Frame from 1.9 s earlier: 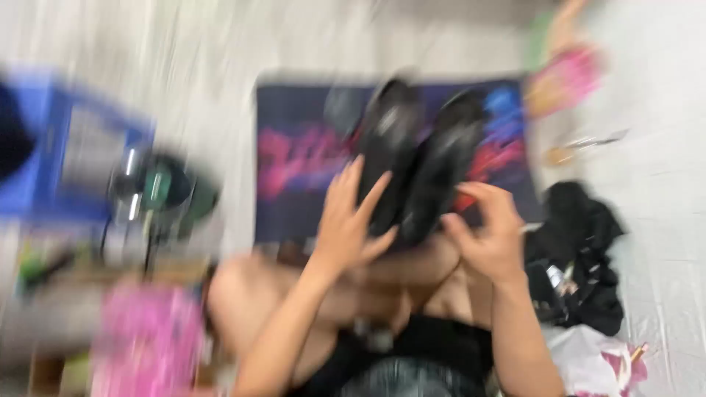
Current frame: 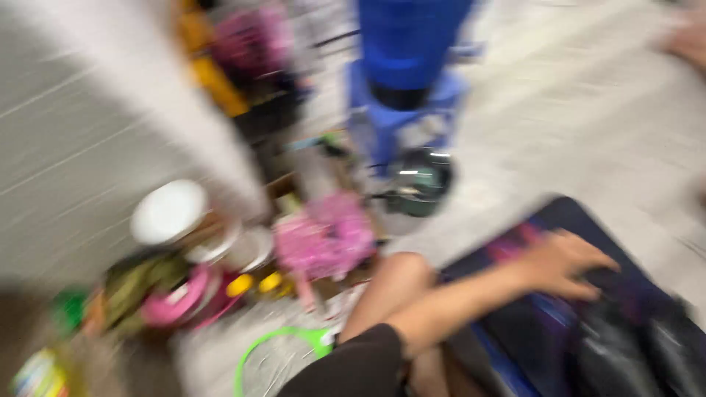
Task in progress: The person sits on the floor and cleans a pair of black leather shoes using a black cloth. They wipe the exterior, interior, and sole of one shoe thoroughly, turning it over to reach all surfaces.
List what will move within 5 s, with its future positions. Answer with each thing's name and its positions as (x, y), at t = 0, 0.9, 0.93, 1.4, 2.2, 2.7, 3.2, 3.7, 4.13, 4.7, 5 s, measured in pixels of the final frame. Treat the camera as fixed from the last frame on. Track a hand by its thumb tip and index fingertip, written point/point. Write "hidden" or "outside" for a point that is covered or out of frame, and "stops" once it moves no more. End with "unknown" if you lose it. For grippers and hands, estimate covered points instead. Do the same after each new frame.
black leather shoe: (675, 355) (684, 388) (682, 389) (664, 376) (637, 283) stops
black leather shoe: (609, 351) (593, 362) (594, 363) (628, 354) (626, 303) stops
low table covered with a printed gaming mat: (574, 314) (574, 314) (574, 314) (574, 314) (589, 303) (584, 283) (584, 284) (577, 269) (553, 276) (550, 266) (548, 264)
left hand: (592, 298)/(613, 267) outside outside outside/(589, 391) (533, 295)/(546, 266) (534, 326)/(532, 281) (514, 358)/(521, 314) (507, 341)/(522, 305) (496, 345)/(506, 302) (495, 329)/(501, 287) (496, 331)/(502, 290)
right hand: (657, 327)/(657, 307) outside outside outside outside (698, 390)/outside outside outside outside outside outside

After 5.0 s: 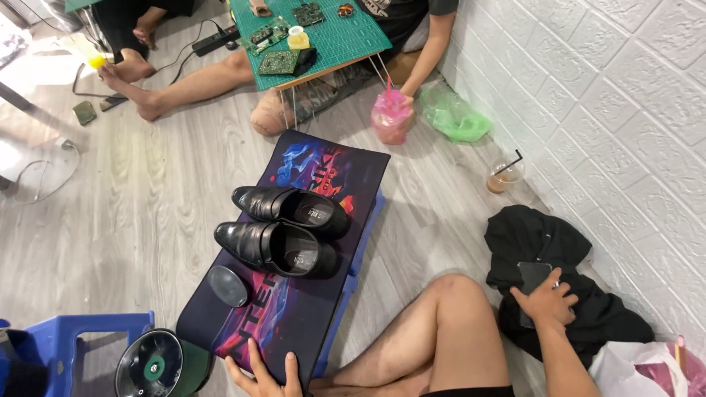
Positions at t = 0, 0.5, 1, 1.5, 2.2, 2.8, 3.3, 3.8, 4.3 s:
black leather shoe: (291, 210) (291, 210) (291, 210) (291, 210) (291, 210) (291, 210) (291, 210) (305, 256) (346, 249)
black leather shoe: (277, 248) (277, 248) (277, 248) (277, 248) (277, 248) (277, 248) (277, 248) (252, 258) (252, 270)
oval black shoe brush: (228, 286) (228, 286) (228, 286) (228, 286) (228, 286) (231, 252) (382, 200) (394, 212) (390, 212)
low table covered with a printed gaming mat: (287, 256) (287, 251) (285, 254) (317, 235) (335, 254) (337, 253) (335, 260) stops
black smartphone: (535, 285) (531, 287) (512, 300) stops
left hand: (291, 357)/(254, 343) (290, 355)/(246, 340) (278, 361)/(238, 342) (240, 305)/(228, 281) (232, 317)/(220, 297) (220, 327)/(209, 303) (355, 303)/(331, 267) (300, 328)/(290, 308) (345, 304)/(334, 298)
right hand: (513, 291)/(559, 271) (512, 289)/(559, 275) (345, 174)/(352, 152) (400, 192)/(422, 195) (428, 249)/(455, 258) (253, 258)/(220, 245) (395, 185)/(385, 202) (410, 202)/(389, 220) (400, 208)/(382, 206)

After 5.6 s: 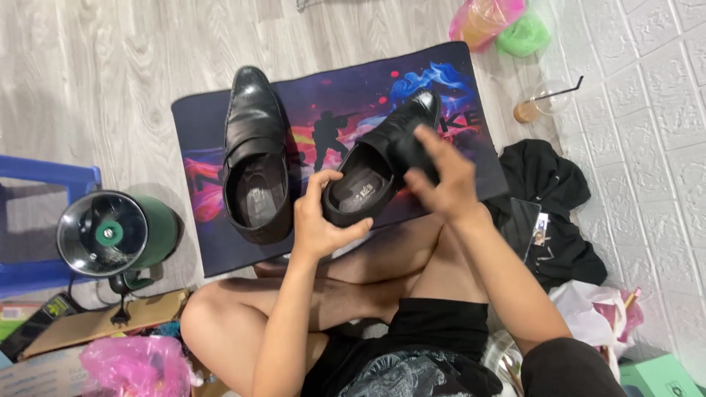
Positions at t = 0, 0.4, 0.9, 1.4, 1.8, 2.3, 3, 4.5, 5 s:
black leather shoe: (381, 158) (391, 166) (383, 170) (391, 175) (378, 179) (386, 174) (381, 167) (369, 172) (364, 167)
oval black shoe brush: (413, 154) (420, 191) (426, 167) (477, 122) (431, 134) (441, 159) (454, 129) (406, 179) (422, 134)
left hand: (372, 223)/(339, 176) (375, 234)/(356, 196) (369, 229)/(345, 187) (370, 236)/(347, 196) (367, 229)/(343, 189) (369, 230)/(347, 190) (361, 220)/(339, 184) (349, 212)/(334, 186) (349, 207)/(331, 184)
right hand: (401, 175)/(415, 131) (404, 214)/(416, 164) (418, 189)/(424, 145) (464, 130)/(478, 98) (424, 152)/(427, 115) (425, 177)/(434, 141) (458, 147)/(457, 106) (384, 215)/(377, 171) (417, 155)/(404, 123)

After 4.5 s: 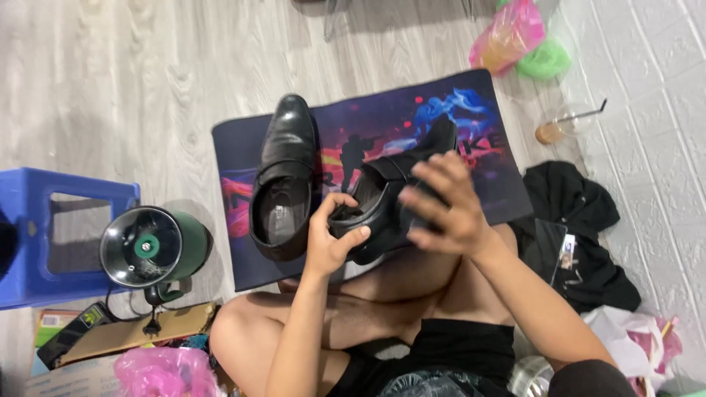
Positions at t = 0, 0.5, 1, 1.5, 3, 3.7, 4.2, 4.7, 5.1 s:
black leather shoe: (392, 193) (385, 188) (389, 186) (386, 191) (417, 163) (428, 159) (425, 160) (423, 161) (417, 161)
oval black shoe brush: (428, 201) (443, 158) (451, 143) (417, 212) (490, 158) (467, 144) (453, 152) (457, 142) (453, 138)
left hand: (372, 231)/(357, 206) (372, 227)/(355, 204) (371, 224)/(356, 202) (371, 230)/(354, 206) (395, 197)/(395, 188) (413, 201)/(417, 191) (412, 202)/(416, 198) (411, 200)/(414, 196) (406, 199)/(413, 192)
right hand: (407, 236)/(400, 193) (439, 179)/(426, 148) (437, 155)/(448, 127) (396, 250)/(395, 196) (489, 165)/(491, 143) (461, 157)/(485, 124) (453, 173)/(467, 134) (453, 159)/(469, 124) (458, 155)/(470, 123)

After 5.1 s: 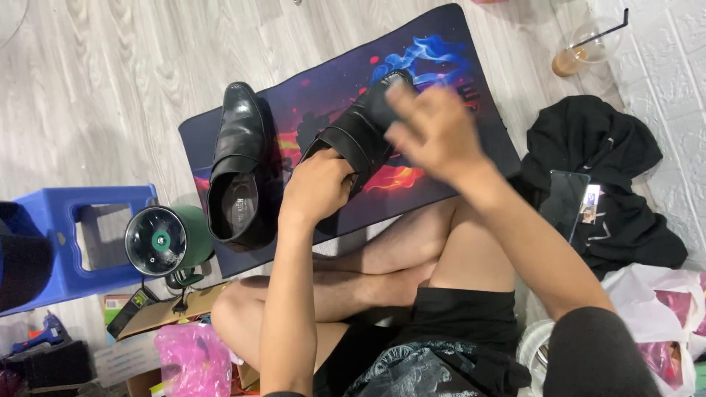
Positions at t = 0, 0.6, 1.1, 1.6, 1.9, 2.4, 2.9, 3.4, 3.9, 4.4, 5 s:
black leather shoe: (353, 139) (353, 151) (354, 154) (358, 141) (356, 150) (364, 160) (369, 158) (367, 158) (365, 145) (347, 148) (339, 130)
oval black shoe brush: (384, 107) (378, 113) (418, 85) (424, 76) (410, 99) (397, 105) (386, 132) (421, 90) (374, 138) (393, 97) (357, 103)
left hand: (344, 182)/(354, 173) (346, 182)/(355, 181) (384, 188)/(343, 167) (365, 180)/(351, 161) (381, 186)/(376, 176) (406, 185)/(387, 197) (411, 178)/(394, 190) (396, 179)/(387, 194) (400, 173)/(393, 183) (385, 169)/(372, 170) (377, 153)/(369, 158)
right hand: (396, 125)/(398, 86) (375, 134)/(373, 98) (419, 105)/(428, 70) (418, 98)/(428, 60) (415, 129)/(419, 86) (396, 133)/(398, 94) (391, 152)/(375, 119) (411, 92)/(418, 53) (358, 161)/(350, 117) (368, 112)/(366, 75) (341, 129)/(331, 90)

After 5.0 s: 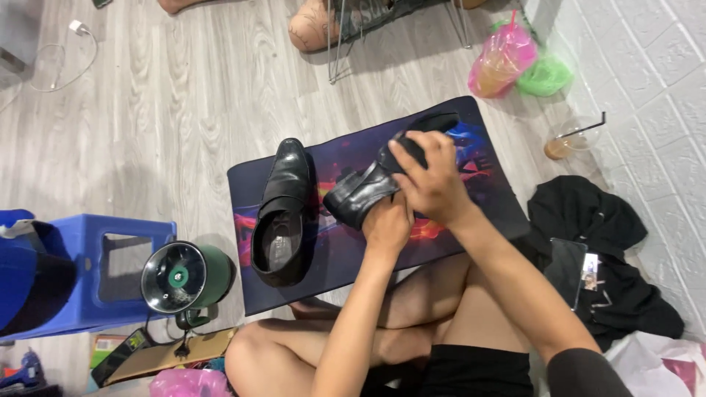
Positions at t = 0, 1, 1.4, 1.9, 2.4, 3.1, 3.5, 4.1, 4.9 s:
black leather shoe: (377, 176) (387, 170) (388, 169) (387, 167) (392, 164) (381, 164) (400, 197) (392, 192) (399, 187)
oval black shoe brush: (408, 152) (430, 156) (435, 154) (428, 158) (441, 145) (442, 144) (469, 181) (437, 229) (454, 216)
left hand: (410, 197)/(400, 202) (416, 190)/(400, 201) (416, 190)/(401, 202) (413, 194)/(401, 204) (408, 192)/(397, 191) (390, 188)/(383, 192) (397, 191)/(379, 197) (390, 179)/(367, 173) (401, 181)/(367, 165)
right hand: (392, 171)/(388, 141) (417, 178)/(430, 146) (423, 171)/(435, 142) (413, 181)/(429, 143) (432, 168)/(458, 130) (419, 167)/(454, 129) (476, 198)/(465, 162) (413, 254)/(440, 209) (433, 235)/(456, 204)

